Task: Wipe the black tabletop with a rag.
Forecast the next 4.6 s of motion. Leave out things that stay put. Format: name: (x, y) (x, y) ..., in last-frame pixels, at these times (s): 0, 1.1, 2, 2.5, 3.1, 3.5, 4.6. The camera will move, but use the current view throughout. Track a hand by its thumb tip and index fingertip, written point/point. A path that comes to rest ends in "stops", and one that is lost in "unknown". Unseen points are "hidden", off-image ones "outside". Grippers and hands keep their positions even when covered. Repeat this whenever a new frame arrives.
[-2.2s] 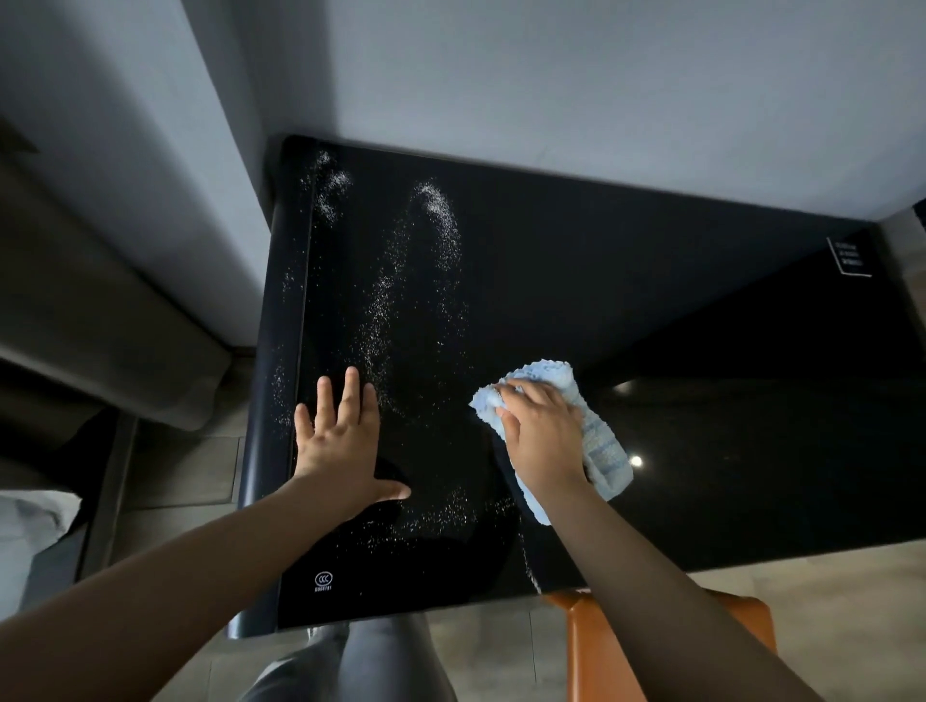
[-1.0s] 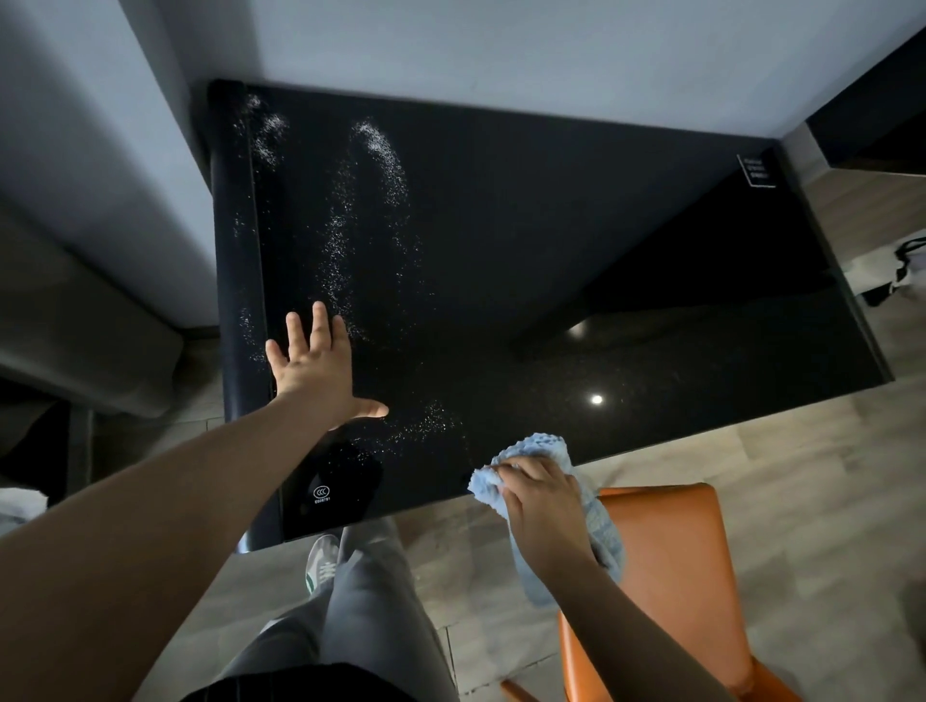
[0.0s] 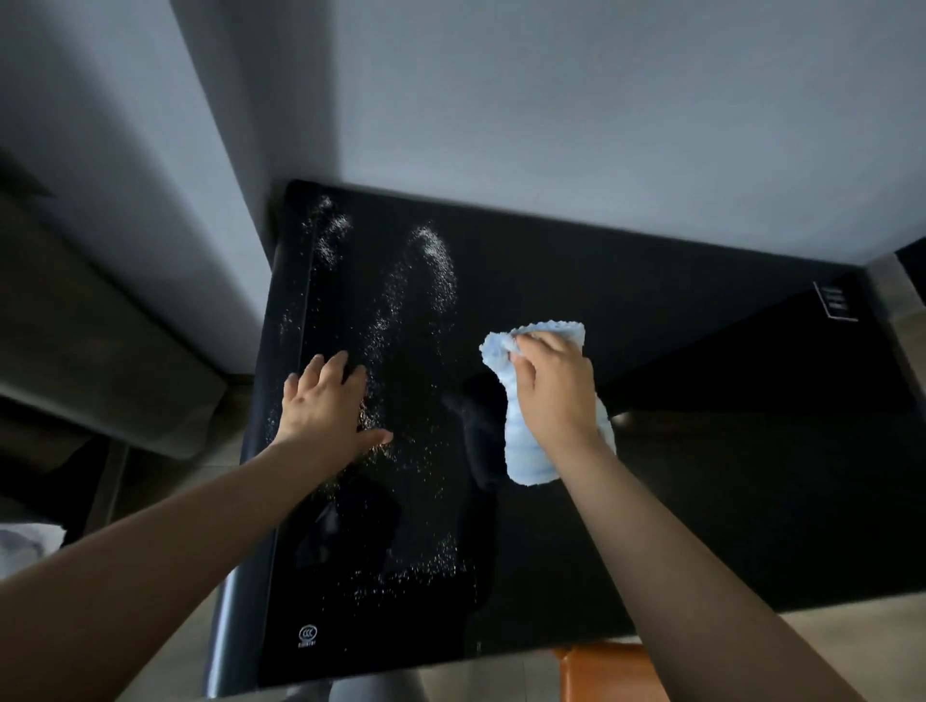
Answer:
light blue rag: (543, 400) (487, 221) (492, 274) (499, 320) (507, 384) (511, 437) (519, 616)
left hand: (394, 430)/(362, 359) (376, 359)/(339, 294) (377, 359)/(340, 295) (377, 361)/(340, 295) (383, 428)/(351, 353) (369, 517)/(333, 411) (361, 534)/(336, 414)
right hand: (526, 354)/(514, 346) (459, 180)/(456, 182) (448, 246)/(444, 239) (450, 293)/(446, 286) (458, 358)/(451, 345) (459, 410)/(455, 395) (465, 579)/(456, 553)

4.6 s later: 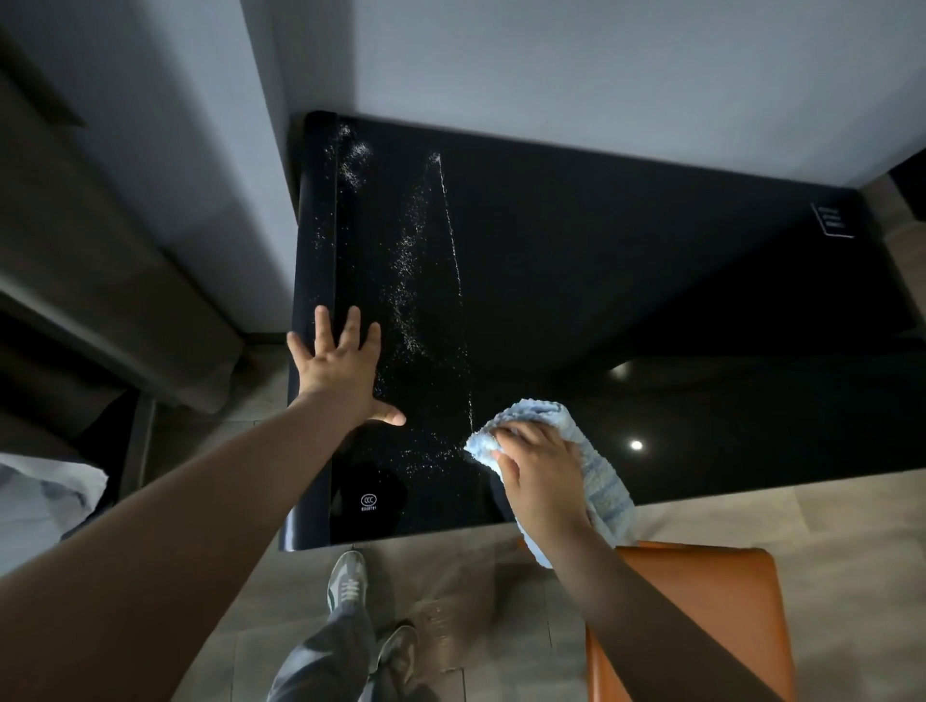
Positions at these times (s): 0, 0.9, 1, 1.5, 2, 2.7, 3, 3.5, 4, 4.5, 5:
light blue rag: (556, 478) (607, 649) (617, 647) (537, 508) (490, 349) (482, 157) (470, 151) (473, 168) (480, 203) (487, 237) (492, 267)
left hand: (407, 420)/(373, 317) (405, 554)/(357, 458) (405, 561)/(354, 467) (323, 478)/(295, 434) (290, 356)/(278, 322) (359, 256)/(332, 201) (364, 266)/(335, 213) (366, 266)/(336, 214) (364, 266)/(336, 214) (362, 274)/(335, 216) (371, 324)/(346, 251)
right hand: (504, 451)/(494, 433) (566, 609)/(543, 573) (570, 636)/(562, 603) (499, 447)/(480, 420) (466, 287)/(455, 279) (454, 112)/(449, 112) (441, 109)/(437, 115) (433, 134)/(433, 141) (437, 173)/(435, 173) (442, 211)/(438, 203) (448, 241)/(442, 232)

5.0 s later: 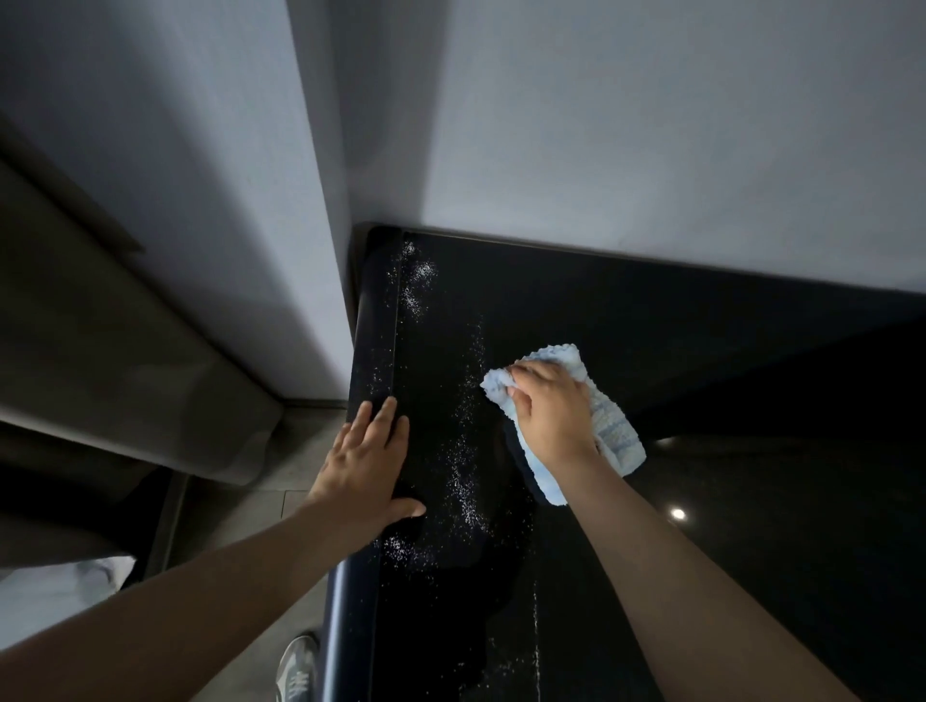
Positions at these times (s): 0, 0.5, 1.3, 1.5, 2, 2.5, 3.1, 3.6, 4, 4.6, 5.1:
light blue rag: (566, 421) (573, 476) (588, 648) outside outside outside (582, 559) (553, 330) (515, 266) (515, 285) (522, 342)
left hand: (428, 497)/(404, 403) (427, 550)/(405, 433) (425, 555)/(405, 435) (423, 552)/(405, 434) (422, 553)/(404, 435) (422, 552)/(402, 434) (427, 554)/(406, 433) (416, 443)/(387, 348) (413, 440)/(383, 339) stops
right hand: (517, 387)/(509, 371) (522, 439)/(514, 421) (533, 598)/(520, 563) (536, 653)/(523, 614) outside outside (579, 497)/(562, 474) (534, 283)/(522, 274) (489, 223)/(482, 227) (472, 253)/(472, 251) (472, 312)/(470, 300)

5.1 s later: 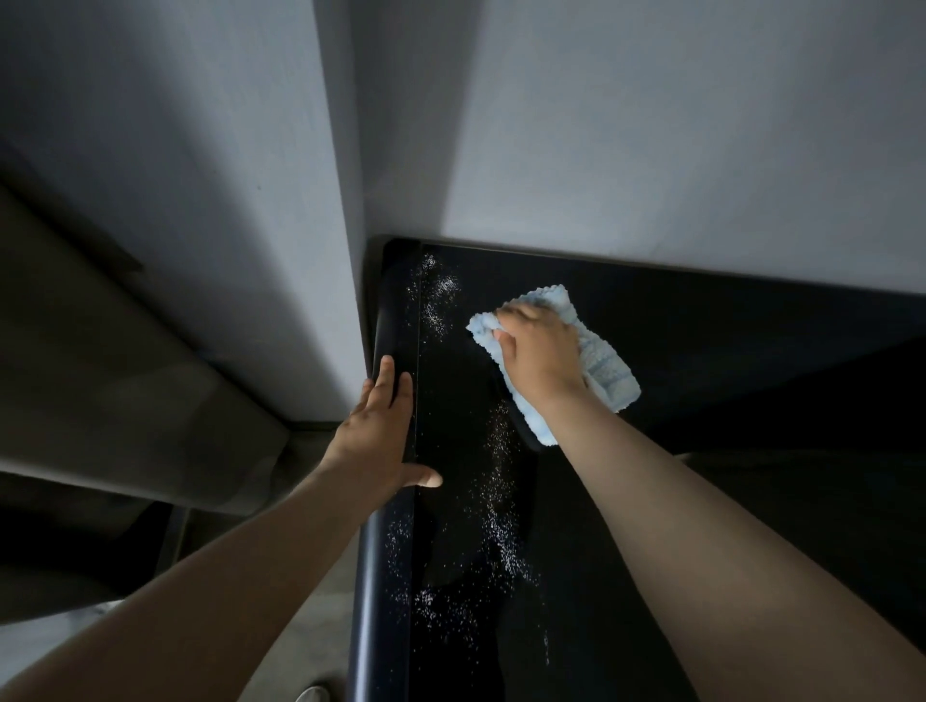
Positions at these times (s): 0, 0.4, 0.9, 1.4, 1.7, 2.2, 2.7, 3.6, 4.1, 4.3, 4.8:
light blue rag: (557, 362) (564, 401) (574, 467) (582, 540) (588, 602) outside outside outside (533, 662) (549, 525) (530, 329)
left hand: (445, 478)/(407, 363) (444, 477)/(407, 363) (443, 480)/(405, 365) (447, 541)/(432, 417) (439, 645)/(427, 495) (430, 699)/(418, 530) outside/(417, 533) outside/(301, 662) (282, 588)/(273, 514) (328, 535)/(312, 481) (407, 414)/(392, 388)
right hand: (502, 329)/(497, 316) (506, 368)/(501, 352) (516, 433)/(504, 411) (524, 505)/(509, 476) (526, 564)/(509, 527) outside/(515, 655) outside outside (510, 569)/(486, 533) (527, 448)/(505, 424) (510, 275)/(496, 270)

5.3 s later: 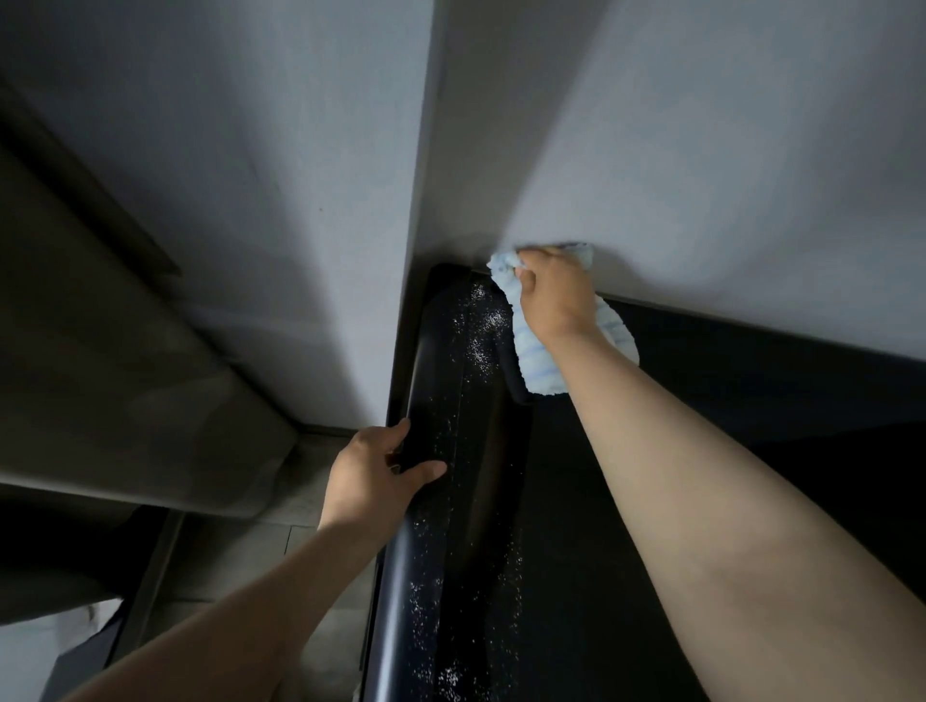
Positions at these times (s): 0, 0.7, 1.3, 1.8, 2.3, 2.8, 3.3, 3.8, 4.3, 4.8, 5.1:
light blue rag: (560, 318) (565, 360) (571, 425) (571, 507) (568, 630) outside outside outside outside outside (584, 621)
left hand: (442, 464)/(410, 415) (444, 465)/(413, 418) (444, 463)/(419, 423) (443, 461)/(406, 413) (426, 547)/(407, 507) (423, 626)/(400, 568) (426, 617)/(399, 536) (427, 614)/(410, 560) (430, 614)/(411, 550) (425, 615)/(402, 540) (407, 566)/(393, 510)
right hand: (525, 267)/(515, 257) (516, 318)/(511, 309) (516, 380)/(511, 364) (520, 458)/(510, 434) (513, 572)/(502, 531) (510, 641)/(498, 595) outside outside outside outside (582, 552)/(564, 506)

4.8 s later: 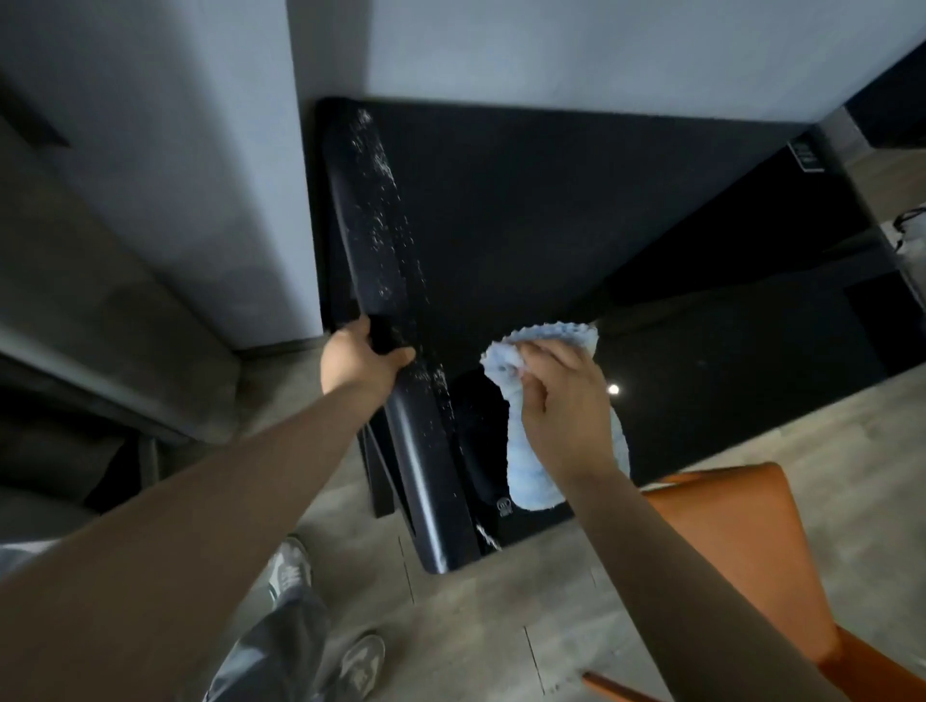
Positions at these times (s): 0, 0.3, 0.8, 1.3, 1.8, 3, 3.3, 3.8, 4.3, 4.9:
light blue rag: (554, 414) (511, 276) (449, 137) (423, 125) (430, 141) (458, 228) (466, 252) (475, 286) (492, 336) (513, 400)
left hand: (411, 346)/(376, 316) (387, 321)/(361, 298) (363, 228)/(336, 219) (370, 241)/(340, 219) (370, 239)/(341, 220) (370, 231)/(339, 215) (370, 231)/(338, 215) (372, 241)/(360, 241) (396, 327)/(374, 311) (392, 327)/(374, 325)
right hand: (537, 371)/(521, 347) (497, 232)/(479, 214) (420, 89)/(406, 92) (370, 85)/(366, 77) (375, 116)/(365, 116) (406, 208)/(392, 200) (414, 234)/(398, 224) (424, 271)/(411, 257) (439, 322)/(421, 308) (458, 389)/(442, 369)

